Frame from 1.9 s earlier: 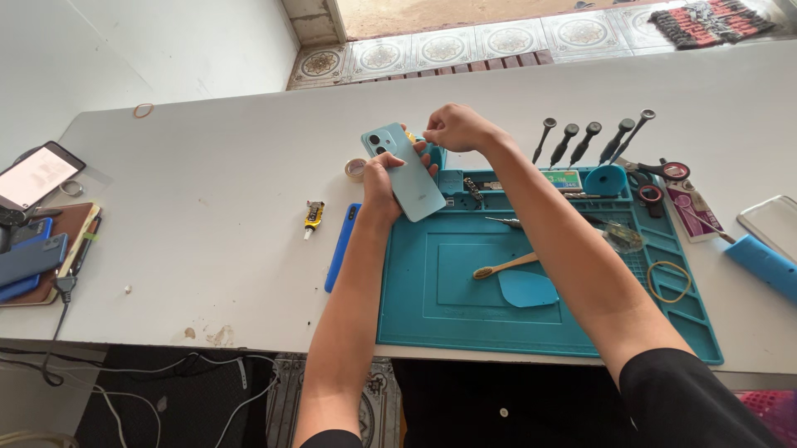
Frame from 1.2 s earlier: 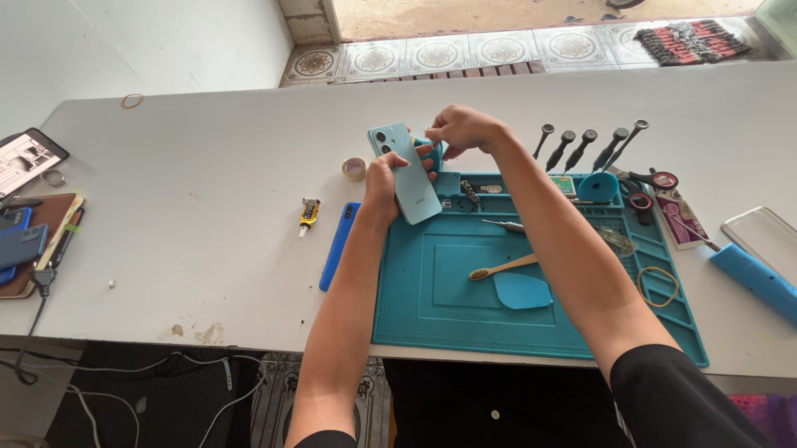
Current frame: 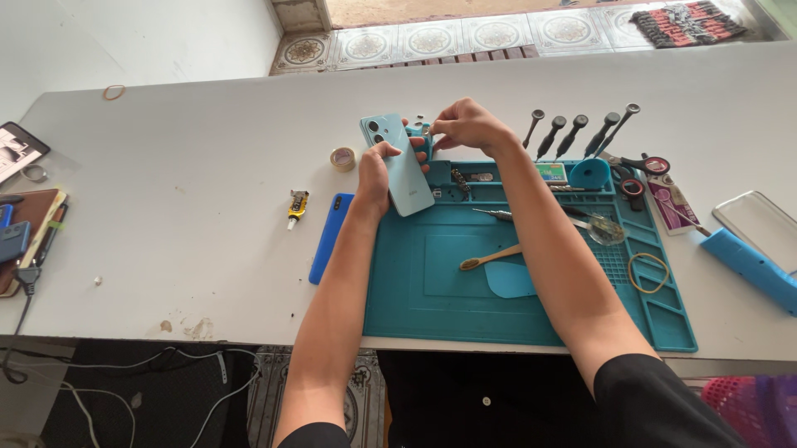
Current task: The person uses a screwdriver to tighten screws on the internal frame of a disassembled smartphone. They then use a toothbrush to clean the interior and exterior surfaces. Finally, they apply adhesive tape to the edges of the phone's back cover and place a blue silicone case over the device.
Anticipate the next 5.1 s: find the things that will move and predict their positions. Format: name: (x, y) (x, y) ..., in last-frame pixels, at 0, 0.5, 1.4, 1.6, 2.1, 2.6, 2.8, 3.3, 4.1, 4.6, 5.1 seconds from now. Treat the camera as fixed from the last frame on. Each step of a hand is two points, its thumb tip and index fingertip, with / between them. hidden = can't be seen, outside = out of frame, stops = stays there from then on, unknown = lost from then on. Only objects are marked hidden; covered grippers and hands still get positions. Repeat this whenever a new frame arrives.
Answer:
light blue smartphone: (398, 164) (401, 164) (387, 149) (387, 147) (386, 145) (378, 141) (380, 143) (373, 141) (384, 140) (361, 128) (360, 129)
left hand: (393, 149)/(407, 118) (395, 148)/(409, 119) (380, 124)/(382, 103) (386, 123)/(378, 102) (378, 124)/(375, 101) (372, 123)/(361, 102) (375, 121)/(365, 102) (360, 118)/(353, 98) (355, 121)/(360, 106) (378, 125)/(376, 110) (378, 123)/(375, 110)
right hand: (424, 126)/(424, 132) (424, 126)/(420, 130) (435, 98)/(435, 95) (429, 102)/(429, 99) (419, 118)/(418, 116) (407, 127)/(406, 122) (403, 122)/(405, 118) (415, 96)/(418, 94) (433, 82)/(438, 84) (415, 89)/(419, 88) (407, 101)/(406, 97)

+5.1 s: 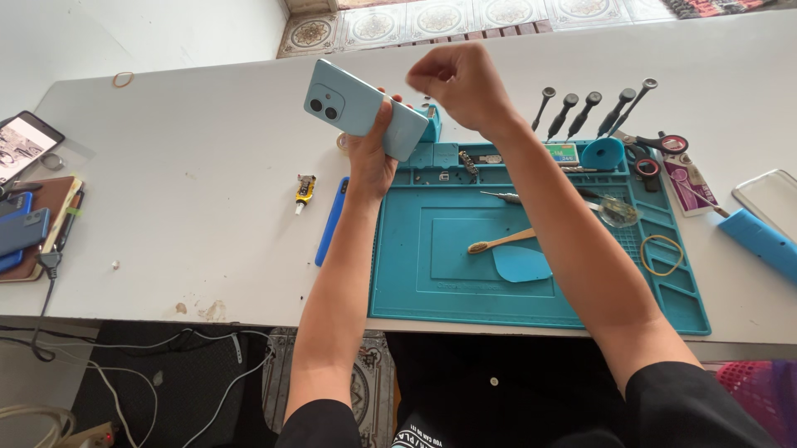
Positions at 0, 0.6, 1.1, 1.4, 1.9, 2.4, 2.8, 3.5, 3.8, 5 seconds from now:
light blue smartphone: (366, 111) (374, 110) (373, 111) (371, 110) (370, 112) (362, 113) (363, 113) (383, 100) (386, 94) (380, 99)
left hand: (384, 104)/(381, 92) (391, 105)/(388, 93) (391, 104)/(390, 92) (387, 102)/(386, 91) (383, 103)/(384, 91) (376, 101)/(376, 91) (374, 102)/(379, 90) (374, 100)/(390, 77) (396, 110)/(381, 68) (364, 96)/(391, 76)
right hand: (413, 81)/(412, 77) (409, 102)/(409, 96) (406, 105)/(408, 89) (402, 110)/(408, 86) (401, 99)/(403, 96) (395, 104)/(390, 96) (392, 123)/(382, 93) (415, 72)/(410, 63) (424, 70)/(412, 78) (415, 106)/(418, 112)

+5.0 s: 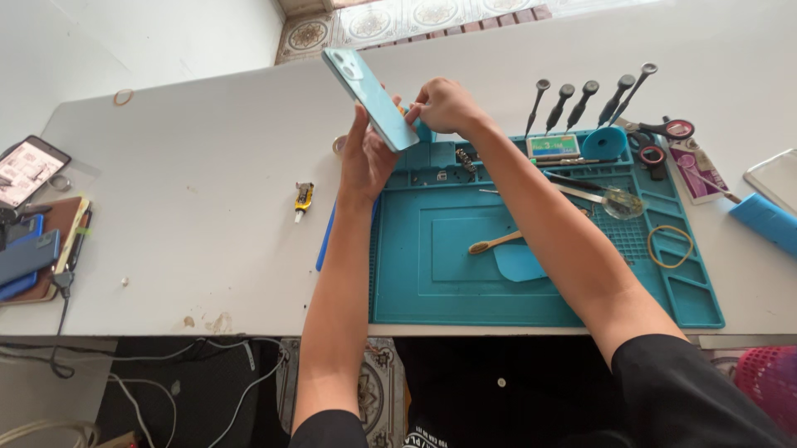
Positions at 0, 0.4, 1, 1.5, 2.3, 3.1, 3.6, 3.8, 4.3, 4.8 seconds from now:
light blue smartphone: (371, 100) (379, 100) (381, 100) (385, 102) (360, 110) (339, 119) stops
left hand: (353, 99)/(381, 76) (358, 94)/(391, 85) (365, 95)/(395, 92) (372, 97)/(399, 92) (345, 114)/(363, 78) (339, 126)/(334, 88) (345, 130)/(335, 88) (346, 132)/(334, 89) stops
right hand: (408, 104)/(412, 110) (413, 95)/(420, 105) (430, 100)/(430, 109) (430, 106)/(431, 112) (426, 95)/(426, 91) (360, 133)/(361, 136) (362, 133)/(368, 136) (362, 135)/(368, 137) (363, 139)/(374, 136) (362, 144)/(374, 138)

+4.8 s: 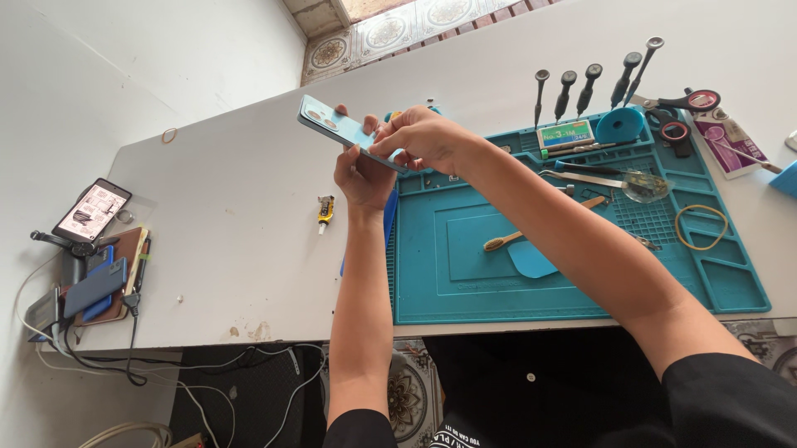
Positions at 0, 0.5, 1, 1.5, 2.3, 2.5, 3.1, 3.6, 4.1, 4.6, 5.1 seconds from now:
light blue smartphone: (352, 132) (351, 132) (351, 131) (343, 133) (330, 133) (331, 131) (323, 139) (322, 136) (356, 139) (466, 123) (529, 237)
left hand: (354, 146)/(342, 101) (353, 145)/(341, 100) (354, 145)/(339, 101) (340, 146)/(332, 104) (328, 140)/(322, 105) (331, 138)/(324, 100) (309, 148)/(317, 100) (312, 148)/(314, 94) (303, 142)/(305, 109) (439, 145)/(412, 97) (508, 245)/(527, 235)
right hand: (372, 151)/(384, 143) (373, 147)/(380, 144) (371, 150)/(378, 145) (369, 153)/(360, 133) (366, 163)/(359, 149) (365, 162)/(358, 146) (367, 179)/(356, 150) (370, 181)/(359, 156) (388, 152)/(372, 141) (542, 134)/(520, 130) (579, 245)/(572, 241)

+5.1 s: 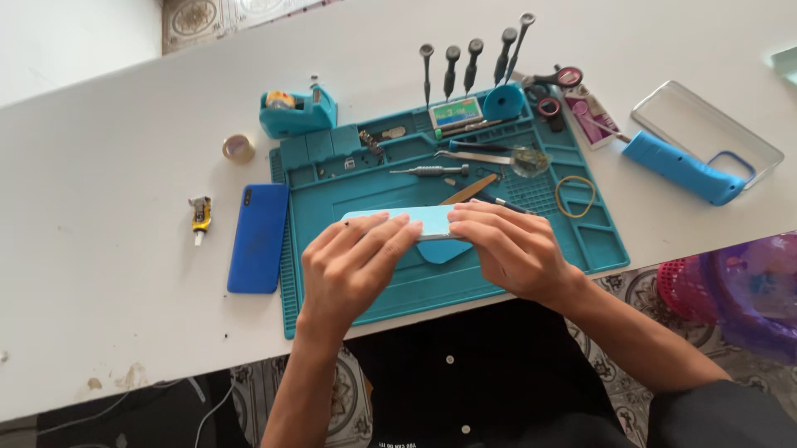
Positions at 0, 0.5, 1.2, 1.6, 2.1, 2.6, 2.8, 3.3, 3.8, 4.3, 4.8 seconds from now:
light blue smartphone: (421, 223) (404, 240) (277, 107) (231, 128) (111, 322) (163, 313) (176, 296) (189, 231) (322, 170) (326, 182) (316, 186)
wooden toothbrush: (463, 194) (463, 194) (463, 194) (463, 194) (463, 194) (463, 194) (463, 194) (415, 205) (390, 166) (405, 177) (387, 134)
left hand: (401, 233)/(417, 222) (390, 248)/(412, 233) (271, 116)/(290, 19) (237, 108)/(264, 55) (117, 268)/(158, 265) (196, 275)/(189, 265) (205, 266)/(183, 255) (211, 200)/(212, 170) (252, 120)/(327, 90) (254, 136)/(332, 108) (283, 122)/(344, 112)
right hand: (469, 224)/(461, 222) (464, 242)/(426, 239) (392, 163)/(398, 171) (399, 172)/(394, 135) (398, 175)/(387, 123) (406, 171)/(394, 117) (408, 171)/(396, 121) (450, 180)/(440, 175) (427, 159)/(418, 161) (437, 152)/(429, 159) (429, 140)/(425, 147)

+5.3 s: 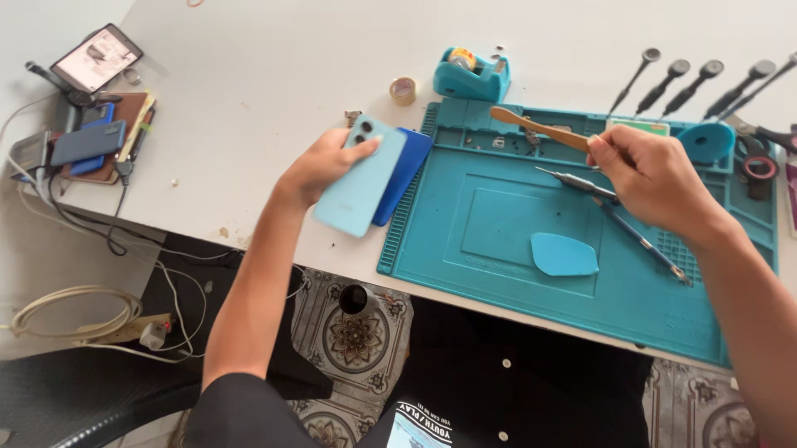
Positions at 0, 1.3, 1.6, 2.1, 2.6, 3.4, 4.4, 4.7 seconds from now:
light blue smartphone: (361, 175) (385, 174) (391, 176) (414, 175) stops
dark blue smartphone: (406, 174) (406, 174) (406, 174) (487, 204) (514, 199) (449, 79) (499, 118) (501, 122)
wooden toothbrush: (557, 133) (555, 147) (559, 152) (577, 158) (595, 166) (601, 177) (677, 153) hidden
left hand: (379, 137)/(378, 149) (397, 142)/(380, 126) (402, 143)/(383, 129) (462, 186)/(420, 154) (478, 202)/(436, 160) (375, 33)/(425, 65) (440, 63)/(473, 93) (455, 66)/(483, 99)
right hand: (593, 144)/(594, 163) (586, 151)/(590, 167) (591, 152)/(599, 167) (604, 161)/(611, 163) (646, 161)/(643, 151) (716, 145)/(728, 143) (690, 176)/(696, 158) (596, 168)/(616, 163)

